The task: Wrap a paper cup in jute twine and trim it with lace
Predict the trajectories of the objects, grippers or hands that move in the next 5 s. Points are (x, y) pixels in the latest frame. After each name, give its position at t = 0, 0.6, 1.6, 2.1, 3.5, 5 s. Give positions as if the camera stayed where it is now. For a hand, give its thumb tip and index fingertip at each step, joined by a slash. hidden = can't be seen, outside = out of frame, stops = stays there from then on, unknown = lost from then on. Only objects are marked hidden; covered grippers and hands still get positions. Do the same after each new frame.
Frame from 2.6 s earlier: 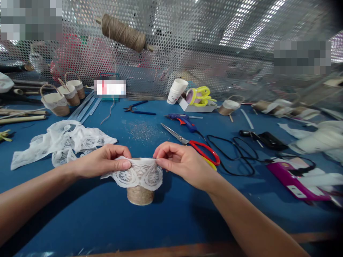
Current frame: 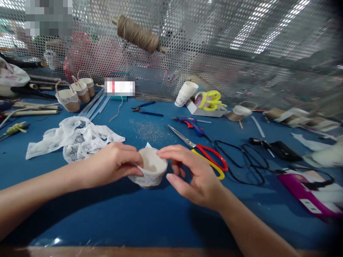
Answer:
twine-wrapped paper cup: (150, 168) (155, 154) (152, 159) (159, 151) (150, 169) (150, 132)
long white lace ribbon: (83, 139) (82, 138) (82, 139) (82, 139) (81, 140) (76, 137)
left hand: (142, 169)/(139, 173) (140, 164)/(137, 152) (146, 168)/(141, 172) (142, 163)/(140, 150) (144, 164)/(139, 168) (136, 141)/(131, 146)
right hand: (167, 174)/(159, 162) (163, 165)/(160, 169) (154, 177)/(152, 170) (165, 162)/(162, 165) (160, 160)/(155, 154) (152, 138)/(146, 114)

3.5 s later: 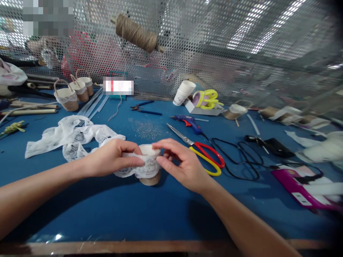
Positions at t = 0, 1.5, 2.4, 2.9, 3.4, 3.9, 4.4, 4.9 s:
twine-wrapped paper cup: (150, 166) (150, 130) (149, 110) (148, 115) stops
long white lace ribbon: (82, 137) (77, 135) (86, 130) (76, 133) (84, 137) stops
left hand: (144, 161)/(139, 165) (136, 138)/(131, 144) (89, 81)/(90, 86) (141, 138)/(141, 145) (148, 157)/(144, 162) (143, 153)/(136, 155) (143, 149)/(135, 153) (145, 153)/(139, 148)
right hand: (159, 157)/(154, 151) (151, 136)/(145, 113) (143, 121)/(150, 109) (156, 123)/(150, 122) (147, 156)/(143, 153) (147, 158)/(146, 163) (142, 161)/(144, 152) (144, 157)/(141, 162)

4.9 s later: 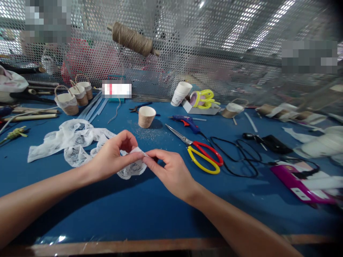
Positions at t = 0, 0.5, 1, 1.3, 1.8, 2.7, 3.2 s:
left hand: (143, 153)/(138, 148) (142, 152)/(138, 155) (146, 160)/(142, 152) (141, 148)/(135, 158) (144, 159)/(139, 162) (141, 152)/(134, 160) (143, 158)/(138, 159)
right hand: (143, 157)/(140, 162) (151, 147)/(142, 155) (146, 154)/(146, 157) (148, 151)/(148, 154) (149, 152)/(148, 156) (151, 151)/(150, 155) (153, 150)/(151, 154)

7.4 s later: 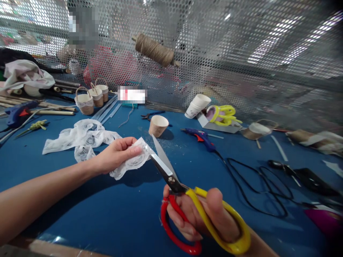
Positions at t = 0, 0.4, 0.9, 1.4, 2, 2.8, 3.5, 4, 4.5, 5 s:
short white lace strip: hidden hidden hidden hidden hidden hidden hidden (144, 160) (144, 156) (146, 167)
red and yellow scissors: (181, 190) (180, 190) (179, 191) (180, 193) (180, 194) (181, 199) (180, 198) (196, 177) (202, 172) (215, 204)
left hand: (143, 150)/(140, 153) (146, 156)/(143, 161) (148, 160)/(140, 164) (147, 160)/(142, 164) (147, 166)/(141, 170) (147, 170)/(142, 173) (148, 174)/(145, 177) (147, 165)/(141, 171) (147, 154)/(143, 164) (147, 160)/(148, 158)
right hand: (213, 186)/(165, 198) (213, 189)/(167, 200) (226, 192)/(162, 198) (224, 193)/(165, 203) (209, 181)/(167, 209) (193, 191)/(169, 212) (200, 191)/(167, 209) (185, 183)/(186, 172) (190, 170)/(189, 165) (148, 166)/(153, 173)

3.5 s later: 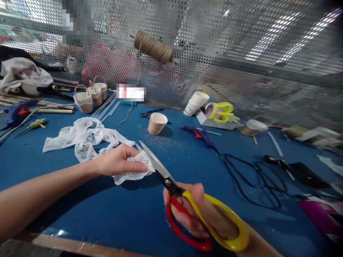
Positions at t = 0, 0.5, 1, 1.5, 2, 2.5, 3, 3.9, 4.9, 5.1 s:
long white lace ribbon: (89, 137) (89, 138) (89, 138) (87, 140) (86, 140) (82, 137) stops
short white lace strip: hidden (144, 156) (144, 153) (146, 163) (155, 152) (187, 142) (170, 138) (150, 163) (147, 161) (147, 161)
red and yellow scissors: (178, 191) (195, 171) (200, 167) (208, 172) stops
left hand: (148, 169)/(145, 173) (147, 161)/(141, 167) (147, 151)/(143, 160) (146, 156)/(148, 154) (133, 133)/(134, 136) (124, 139)/(127, 129) (118, 128)/(122, 122) (129, 157)/(126, 154) (125, 151)/(127, 150) (127, 151)/(125, 152)
right hand: (198, 184)/(166, 202) (183, 177)/(185, 168) (189, 165)/(188, 161) (147, 162)/(152, 168) (174, 145)/(174, 153) (211, 131)/(211, 139) (188, 126)/(188, 133) (183, 162)/(182, 161) (176, 157)/(172, 157) (175, 159)/(175, 161)

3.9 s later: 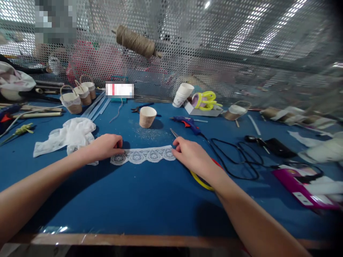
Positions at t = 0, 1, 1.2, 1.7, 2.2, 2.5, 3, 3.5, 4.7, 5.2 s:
left hand: (123, 151)/(120, 150) (119, 147)/(120, 146) (120, 146)/(119, 148) (116, 146)/(117, 148) (115, 150)/(115, 155) (115, 153)/(115, 156) (116, 152)/(115, 157) (110, 153)/(110, 155) (140, 188)/(144, 154) unknown
right hand: (174, 150)/(173, 149) (168, 146)/(164, 147) (167, 148)/(167, 150) (169, 147)/(166, 148) (171, 153)/(169, 157) (172, 154)/(170, 158) (170, 155)/(170, 159) (171, 153)/(170, 156) (152, 170)/(149, 149) (155, 167)/(149, 148)

